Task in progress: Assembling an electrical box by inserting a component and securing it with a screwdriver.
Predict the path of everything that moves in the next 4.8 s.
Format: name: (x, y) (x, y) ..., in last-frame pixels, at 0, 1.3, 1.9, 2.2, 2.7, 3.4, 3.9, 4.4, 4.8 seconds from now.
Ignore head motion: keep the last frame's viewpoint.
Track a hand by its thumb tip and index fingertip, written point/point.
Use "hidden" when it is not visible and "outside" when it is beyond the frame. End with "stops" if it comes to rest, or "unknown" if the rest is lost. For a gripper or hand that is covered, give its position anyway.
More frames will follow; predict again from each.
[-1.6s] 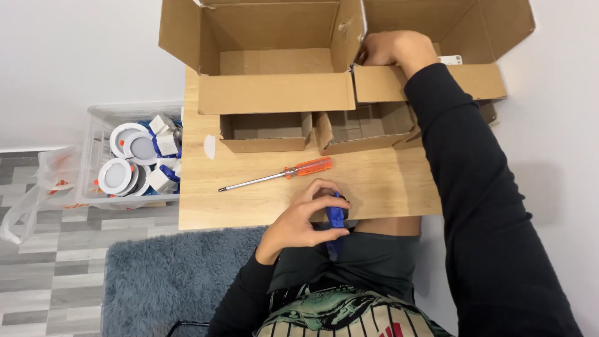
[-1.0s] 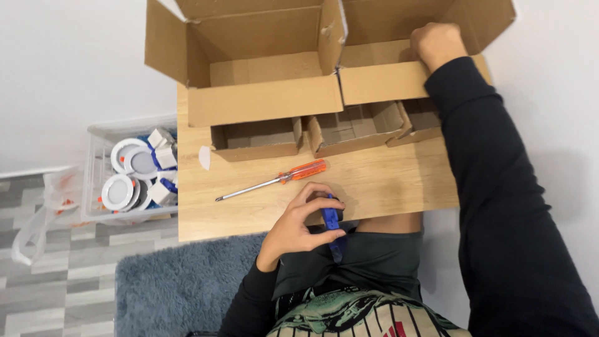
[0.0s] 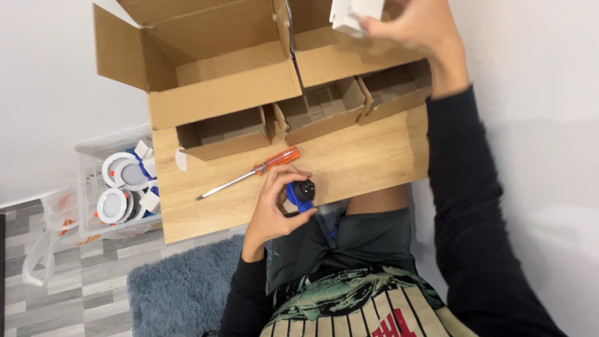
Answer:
blue lidded socket insert: (301, 194) (312, 181) (312, 178) (313, 184) (310, 182) (310, 182) (310, 182) (310, 182) (314, 190)
white electrical box housing: hidden (323, 184) (314, 181) (313, 183) (309, 183) (309, 183) (309, 183) (309, 183) (313, 189)
small white cable grommet: hidden (292, 131) (292, 131) (292, 131) hidden hidden (300, 124) (359, 149) (358, 192)
left hand: (317, 209)/(307, 178) (325, 200)/(317, 167) (325, 198)/(318, 172) (323, 200)/(319, 175) (318, 168)/(308, 149) (330, 185)/(312, 157) (329, 188)/(314, 161) (323, 183)/(315, 158) (310, 205)/(322, 194)

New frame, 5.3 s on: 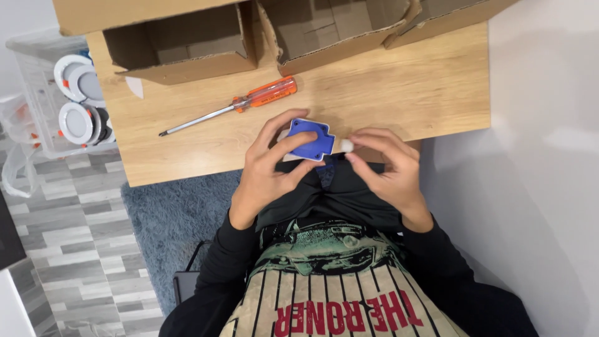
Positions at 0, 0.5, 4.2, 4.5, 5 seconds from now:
blue lidded socket insert: (310, 140) (307, 150) (294, 132) stops
white electrical box housing: (308, 141) (305, 149) (294, 132) stops
orange-handled screwdriver: (235, 106) (235, 106) (412, 79) (407, 127) (410, 168)
small silver screw: hidden hidden (281, 73) (271, 132) (273, 175)
left hand: (326, 159)/(318, 133) (322, 165)/(311, 146) (289, 166)/(267, 126) (234, 161)/(222, 133) (278, 176)/(274, 170)
right hand: (347, 151)/(351, 135) (336, 150)/(334, 142) (497, 116)/(460, 85) (498, 130)/(480, 107) (500, 179)/(530, 145)

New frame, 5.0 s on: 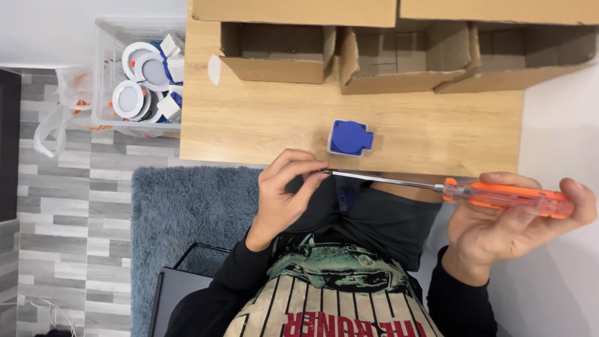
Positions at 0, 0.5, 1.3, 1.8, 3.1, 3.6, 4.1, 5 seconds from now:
white electrical box housing: (348, 139) (348, 139) (348, 139) (348, 139) (343, 148) stops
orange-handled screwdriver: (449, 190) (459, 187) (462, 178) (504, 131) (413, 80) (407, 80) (411, 83) (413, 83)
small silver screw: (324, 170) (332, 165) (334, 179) (383, 148) (366, 124) (375, 119) (381, 118) (388, 117)
left hand: (326, 173)/(326, 166) (325, 168)/(326, 163) (327, 181)/(327, 177) (370, 173)/(346, 129) (366, 158)/(346, 130) stops
right hand: (537, 209)/(565, 186) (549, 210)/(581, 184) (537, 176)/(575, 154) outside/(573, 87) (353, 81)/(457, 60) (399, 95)/(438, 48) (407, 98)/(413, 61) (398, 96)/(398, 24)

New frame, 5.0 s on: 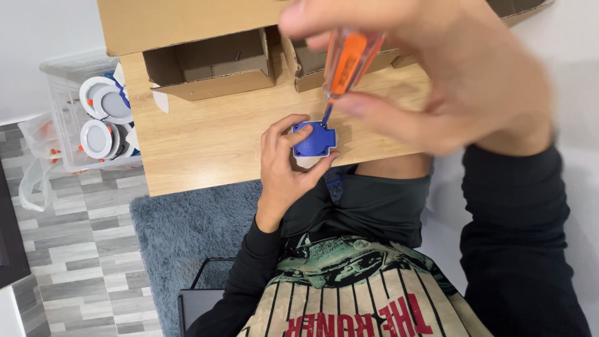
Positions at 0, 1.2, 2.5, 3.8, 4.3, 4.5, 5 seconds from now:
blue lidded socket insert: (314, 139) (315, 139) (314, 140) (313, 142) (305, 145) (299, 140) (311, 136)
orange-handled screwdriver: (341, 82) (342, 90) (343, 84) (376, 122) (466, 164) (490, 175) (518, 188)
small silver screw: (324, 124) (318, 125) (323, 125) hidden hidden (300, 119) (298, 123)
left hand: (337, 152)/(309, 130) (339, 154)/(310, 130) (337, 153)/(309, 132) (336, 157)/(308, 126) (331, 152)/(301, 123) (311, 155)/(296, 123) (337, 159)/(305, 118)
right hand: (331, 98)/(302, 22) (323, 108)/(315, 28) (327, 105)/(316, 11) (393, 170)/(365, 102) unknown

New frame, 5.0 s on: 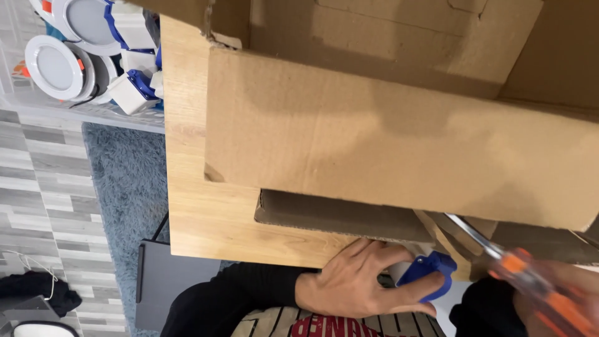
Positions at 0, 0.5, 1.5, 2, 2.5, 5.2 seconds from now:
white electrical box housing: (401, 271) (409, 251) (409, 251) (409, 251) (409, 251) (399, 258)
orange-handled screwdriver: (510, 264) (543, 290) outside (514, 331) outside outside
small silver screw: hidden (367, 218) (394, 324) (389, 314) (394, 323) hidden
left hand: (446, 314)/(442, 274) outside/(376, 292) outside outside (391, 331)/(395, 332) (447, 291)/(444, 254)
right hand: (503, 257)/(493, 238) outside outside outside outside outside

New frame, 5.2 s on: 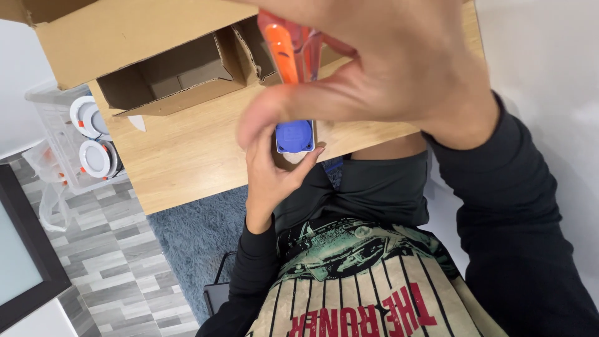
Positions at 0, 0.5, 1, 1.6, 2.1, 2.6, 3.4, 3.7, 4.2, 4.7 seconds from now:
orange-handled screwdriver: (296, 66) (293, 66) (290, 67) (297, 66) (307, 69) (305, 76) (293, 79) (318, 85) (308, 78) (306, 78)

